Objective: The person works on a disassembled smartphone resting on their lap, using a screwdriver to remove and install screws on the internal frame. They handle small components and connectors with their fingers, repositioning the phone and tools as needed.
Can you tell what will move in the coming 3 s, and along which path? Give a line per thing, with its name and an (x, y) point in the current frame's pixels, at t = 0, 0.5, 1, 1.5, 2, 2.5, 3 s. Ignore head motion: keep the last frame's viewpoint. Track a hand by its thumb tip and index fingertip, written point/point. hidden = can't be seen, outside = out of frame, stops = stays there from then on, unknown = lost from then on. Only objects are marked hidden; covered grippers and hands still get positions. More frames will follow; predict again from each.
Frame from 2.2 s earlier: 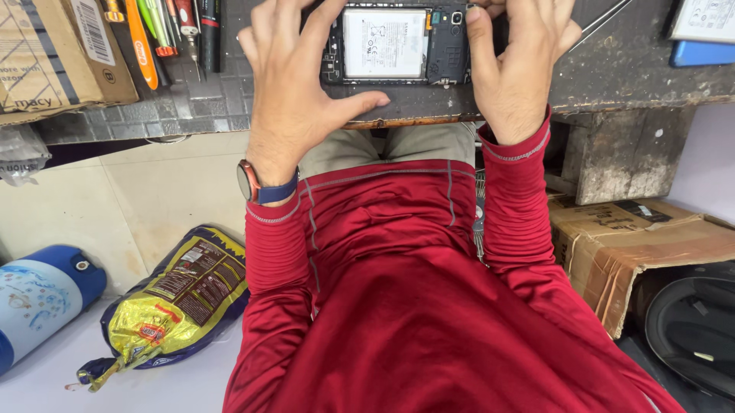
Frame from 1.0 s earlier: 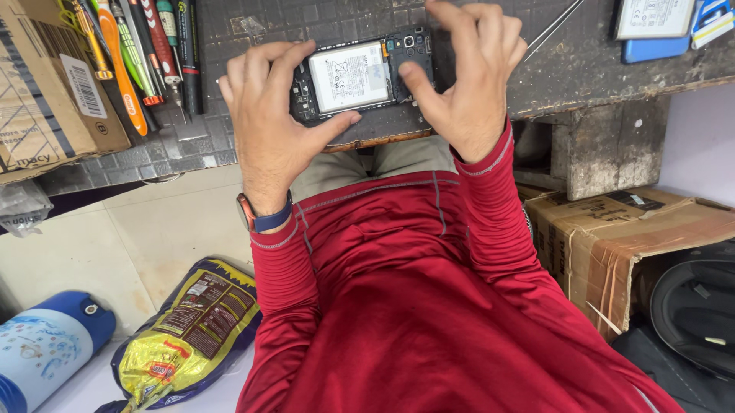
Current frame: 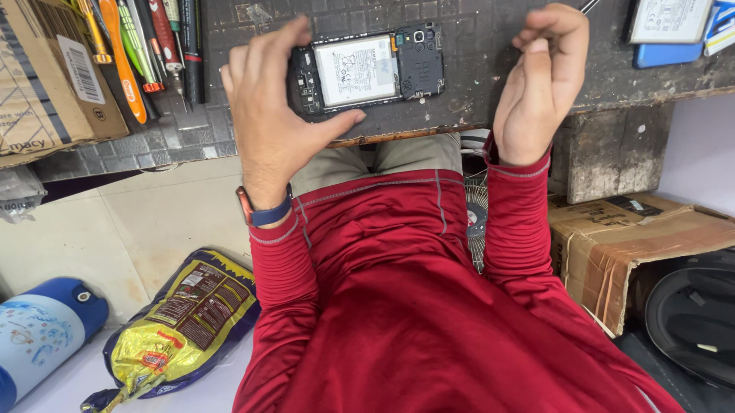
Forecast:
left hand: (355, 113)/(302, 25) (201, 118)/(179, 110) (206, 115)/(189, 111) (231, 111)/(227, 101) (239, 102)/(252, 94) (247, 101)/(265, 90) (251, 97)/(270, 93)
right hand: (531, 36)/(534, 21) (518, 71)/(506, 68) (504, 71)/(491, 68) (496, 75)/(483, 69) (483, 76)/(471, 72) (474, 75)/(465, 64) (470, 72)/(461, 64)

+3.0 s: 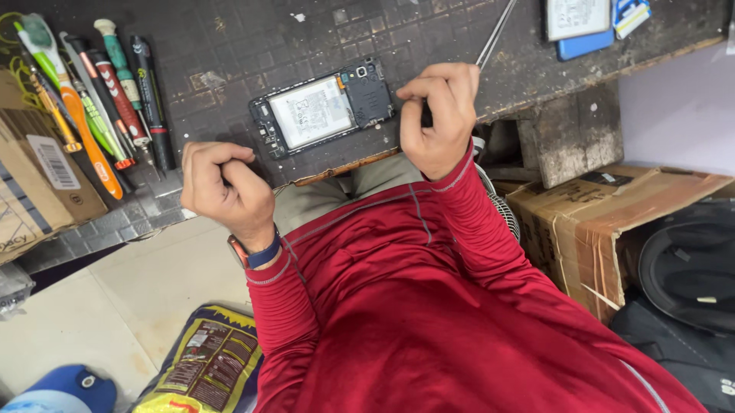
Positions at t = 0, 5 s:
left hand: (224, 158)/(242, 151) (295, 82)/(267, 33)
right hand: (418, 97)/(407, 93) (324, 55)/(314, 38)

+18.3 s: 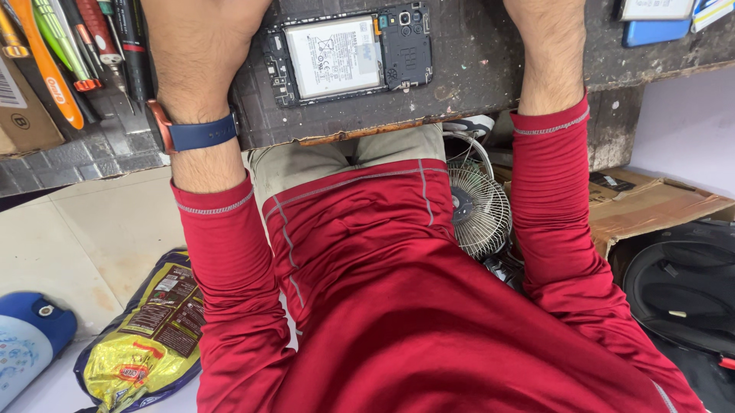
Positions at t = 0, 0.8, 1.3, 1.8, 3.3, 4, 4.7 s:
dark gray precision screwdriver: hidden (462, 19) (457, 26) (454, 30) (430, 56) (430, 56) (453, 39)

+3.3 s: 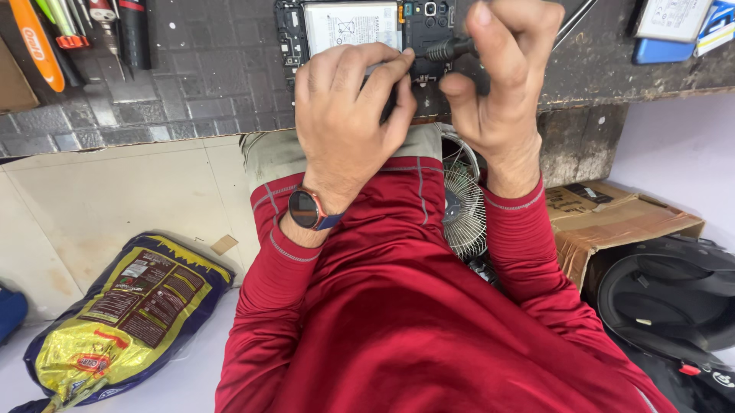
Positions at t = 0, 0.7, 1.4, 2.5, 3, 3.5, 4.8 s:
dark gray precision screwdriver: (450, 49) (447, 49) (472, 35) hidden hidden hidden (471, 19)
right hand: (432, 79)/(477, 20) (439, 65)/(480, 8) (447, 49)/outside unknown

